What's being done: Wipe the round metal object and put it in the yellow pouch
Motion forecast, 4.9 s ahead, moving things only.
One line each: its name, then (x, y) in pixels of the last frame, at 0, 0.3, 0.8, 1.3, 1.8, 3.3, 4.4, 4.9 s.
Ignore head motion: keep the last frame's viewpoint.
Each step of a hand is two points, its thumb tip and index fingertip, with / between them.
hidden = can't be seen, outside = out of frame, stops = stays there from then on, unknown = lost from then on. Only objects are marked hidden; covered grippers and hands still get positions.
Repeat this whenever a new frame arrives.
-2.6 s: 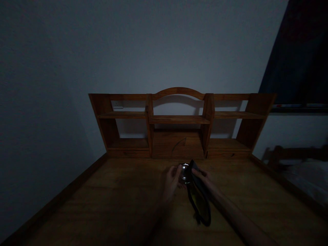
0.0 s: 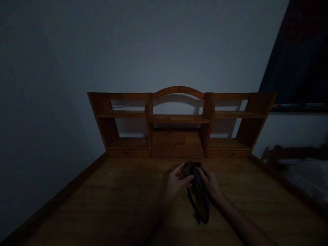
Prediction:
gray pouch with yellow lining: (199, 194) (197, 191) (197, 190) (196, 191) (197, 186) (195, 176) hidden (197, 186)
left hand: (193, 177)/(188, 165) (184, 169)/(185, 165) (186, 174)/(185, 166) (186, 177)/(185, 169) (185, 180)/(183, 168) (187, 179)/(183, 168) (186, 178)/(185, 168) (190, 183)/(190, 172)
right hand: (197, 170)/(194, 167) (199, 166)/(195, 169) (201, 166)/(195, 168) (195, 175)/(192, 167) (191, 185)/(183, 173) (191, 181)/(184, 177) unknown

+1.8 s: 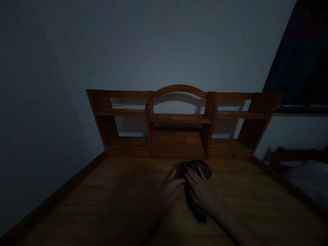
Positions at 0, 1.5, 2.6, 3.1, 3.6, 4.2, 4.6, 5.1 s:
gray pouch with yellow lining: (198, 189) (196, 177) hidden (198, 188) (201, 188) (196, 190) (199, 193) (201, 196)
left hand: (186, 182)/(184, 169) (188, 181)/(184, 169) (187, 179)/(185, 169) (191, 185)/(191, 174) (188, 178)/(188, 175) (187, 180)/(185, 169) (189, 182)/(189, 169) (193, 186)/(191, 170)

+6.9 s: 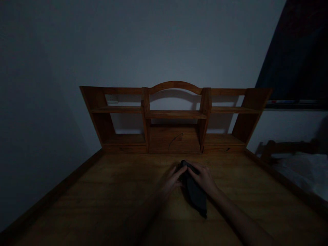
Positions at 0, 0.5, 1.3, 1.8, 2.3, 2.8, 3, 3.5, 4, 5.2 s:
left hand: (185, 168)/(186, 164) (182, 165)/(186, 164) (179, 163)/(185, 164) (178, 165)/(184, 167) (181, 166)/(185, 166) (179, 164)/(185, 167) (175, 160)/(182, 163) (176, 162)/(180, 160) (178, 163)/(181, 159) (182, 167)/(181, 159)
right hand: (189, 169)/(185, 161) (189, 169)/(184, 161) (189, 169)/(186, 162) (189, 169)/(185, 161) (192, 167)/(187, 160) (194, 163)/(191, 162) (194, 160)/(190, 160) (192, 164)/(188, 158) stops

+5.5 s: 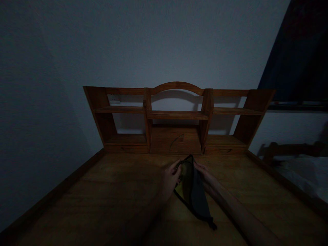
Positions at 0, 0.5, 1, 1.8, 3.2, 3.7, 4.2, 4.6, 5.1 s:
round shiny metal object: (181, 173) (185, 171) (180, 166) (178, 163) (178, 167) stops
gray pouch with yellow lining: (193, 189) (199, 180) (187, 175) (185, 173) (191, 180) (188, 179) (188, 179) (187, 179) (189, 182)
right hand: (193, 164)/(190, 163) (201, 158)/(200, 155) (185, 180)/(179, 165) (182, 179)/(179, 167) (190, 178)/(185, 179) (189, 180)/(178, 168) (188, 181)/(181, 174) (189, 182)/(179, 168) (190, 181)/(182, 174)

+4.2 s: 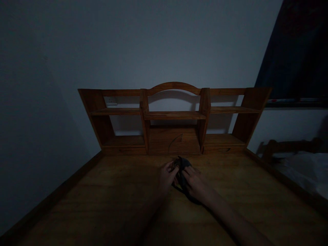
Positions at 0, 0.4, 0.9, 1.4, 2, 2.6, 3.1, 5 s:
round shiny metal object: (176, 167) (177, 167) (177, 168) (176, 167) (175, 165) (180, 164) (184, 171) (187, 167)
gray pouch with yellow lining: (187, 180) (186, 180) (188, 183) (186, 182) (188, 182) (192, 183) (195, 187) (191, 191)
right hand: (186, 181)/(180, 175) (188, 183)/(178, 169) (189, 182)/(181, 175) (189, 181)/(178, 169) (191, 178)/(181, 175) (190, 168)/(189, 156) (194, 170)/(191, 166) (194, 170)/(192, 158)

